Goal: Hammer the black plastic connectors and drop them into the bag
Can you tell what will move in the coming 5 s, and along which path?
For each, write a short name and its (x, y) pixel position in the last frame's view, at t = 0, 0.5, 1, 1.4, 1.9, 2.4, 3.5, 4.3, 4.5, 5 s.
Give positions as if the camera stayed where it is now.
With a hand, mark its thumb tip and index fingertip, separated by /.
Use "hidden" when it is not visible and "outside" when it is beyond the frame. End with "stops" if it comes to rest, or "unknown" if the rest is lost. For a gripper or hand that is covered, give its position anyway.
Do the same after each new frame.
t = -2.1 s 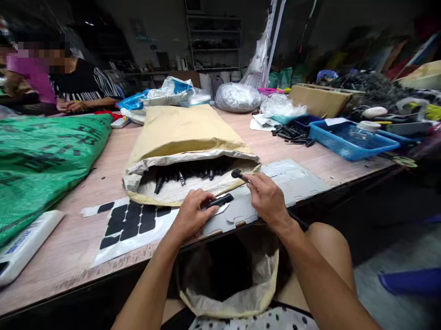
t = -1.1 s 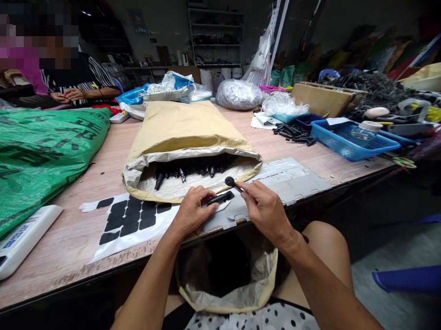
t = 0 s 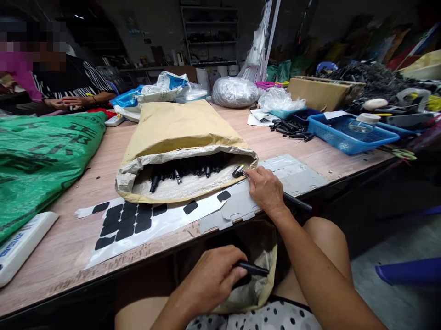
small mallet with black handle: (273, 190) (273, 190) (273, 189) (272, 188) (256, 208) (254, 211) (268, 191) stops
black plastic connector: (154, 183) (154, 183) (154, 176) (209, 198) (210, 199) (211, 199) (213, 205) hidden hidden hidden
black plastic connector: (177, 175) (177, 175) (177, 175) (177, 175) (177, 175) (177, 175) (177, 175) (177, 175) (177, 174) (195, 183)
left hand: (244, 272)/(250, 269) (210, 219)/(213, 220) (163, 177)/(160, 179) (214, 202)/(212, 197) (211, 204)/(210, 199) (211, 204)/(210, 200) (218, 212)/(217, 207) (224, 225)/(223, 227) (184, 172)/(178, 181) (197, 187)/(192, 186)
right hand: (251, 178)/(245, 172) (250, 177)/(245, 172) (251, 177)/(245, 172) (251, 177)/(245, 172) (237, 192)/(225, 184) (232, 200)/(219, 190) (246, 181)/(240, 175) stops

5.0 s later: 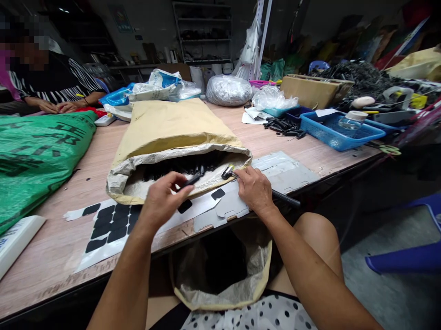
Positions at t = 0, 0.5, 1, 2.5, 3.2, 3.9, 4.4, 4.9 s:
small mallet with black handle: (262, 188) (261, 189) (239, 212) (264, 189) stops
black plastic connector: (189, 182) (201, 200) (199, 200) (202, 200) hidden hidden hidden hidden
black plastic connector: hidden hidden hidden hidden hidden hidden (196, 188) (203, 199)
left hand: (191, 186)/(186, 185) (205, 203)/(202, 200) (205, 204)/(199, 203) (203, 204)/(202, 200) (229, 266)/(232, 261) unknown
right hand: (241, 179)/(234, 173) (241, 178)/(233, 172) (218, 201)/(206, 194) (241, 177)/(237, 173) stops

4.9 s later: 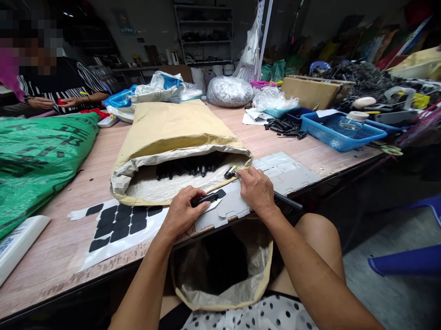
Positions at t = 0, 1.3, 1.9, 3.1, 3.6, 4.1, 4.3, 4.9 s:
small mallet with black handle: (265, 189) (254, 211) (266, 193) stops
left hand: (209, 202)/(208, 198) (207, 206)/(207, 201) (205, 208)/(207, 202) (207, 206)/(212, 203) (209, 207)/(213, 205) (208, 206)/(211, 203) (206, 206)/(210, 203) (212, 205)/(215, 203)
right hand: (243, 178)/(238, 173) (234, 197)/(222, 188) (245, 181)/(238, 175) (217, 208)/(218, 206) (215, 209)/(220, 209) (216, 211)/(220, 204) (214, 211)/(221, 207) (218, 208)/(217, 200)

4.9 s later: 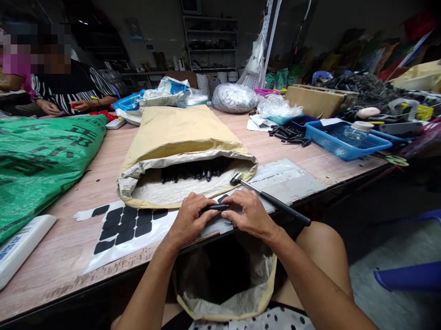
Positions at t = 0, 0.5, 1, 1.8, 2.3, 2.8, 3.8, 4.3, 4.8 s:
small mallet with black handle: (271, 199) (271, 199) (271, 199) (271, 199) (271, 199) (271, 199) (253, 211) (246, 223) (257, 210)
left hand: (217, 210)/(220, 208) (209, 207)/(212, 206) (213, 207)/(214, 202) (227, 274)/(227, 259) (169, 173)/(165, 178) unknown
right hand: (223, 213)/(222, 205) (215, 207)/(221, 212) (226, 196)/(223, 194) (227, 198)/(224, 200) (226, 199)/(224, 201) (227, 199)/(224, 202) (238, 205)/(233, 195) (231, 216)/(215, 199) (241, 202)/(231, 187)

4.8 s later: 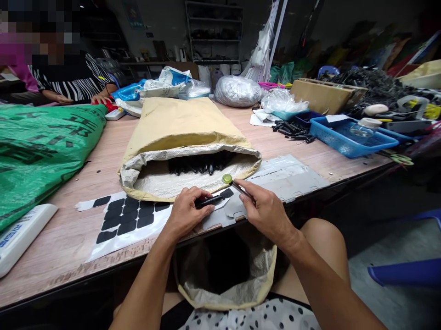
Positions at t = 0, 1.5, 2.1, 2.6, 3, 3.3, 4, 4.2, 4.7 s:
small mallet with black handle: (260, 204) (271, 191) (270, 189) (270, 190) (270, 190) (270, 190) (251, 214) (256, 210) (270, 196)
left hand: (212, 206)/(212, 199) (237, 287)/(243, 276) unknown
right hand: (244, 196)/(234, 180) (248, 182)/(243, 175) (247, 182)/(242, 175) (247, 182)/(243, 175) (247, 182)/(243, 175) (248, 182)/(242, 175) (233, 204)/(218, 195) (238, 200)/(224, 189) (250, 183)/(242, 176)

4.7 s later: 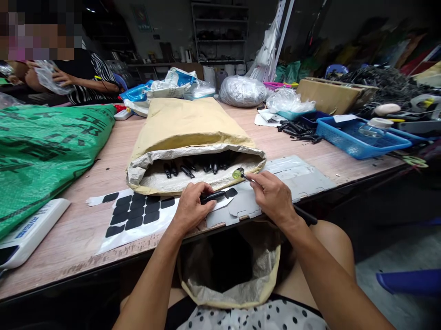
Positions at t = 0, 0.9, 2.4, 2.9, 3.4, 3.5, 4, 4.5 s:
small mallet with black handle: (275, 196) (280, 191) (281, 191) (280, 191) (262, 203) (258, 207) (266, 209) (278, 190)
black plastic connector: (167, 171) (167, 171) hidden (218, 193) stops
right hand: (255, 182)/(247, 175) (257, 180)/(252, 174) (257, 180)/(252, 174) (257, 180)/(252, 173) (243, 191)/(230, 183) (239, 196)/(225, 187) (247, 196)/(234, 187) (256, 178)/(250, 173)

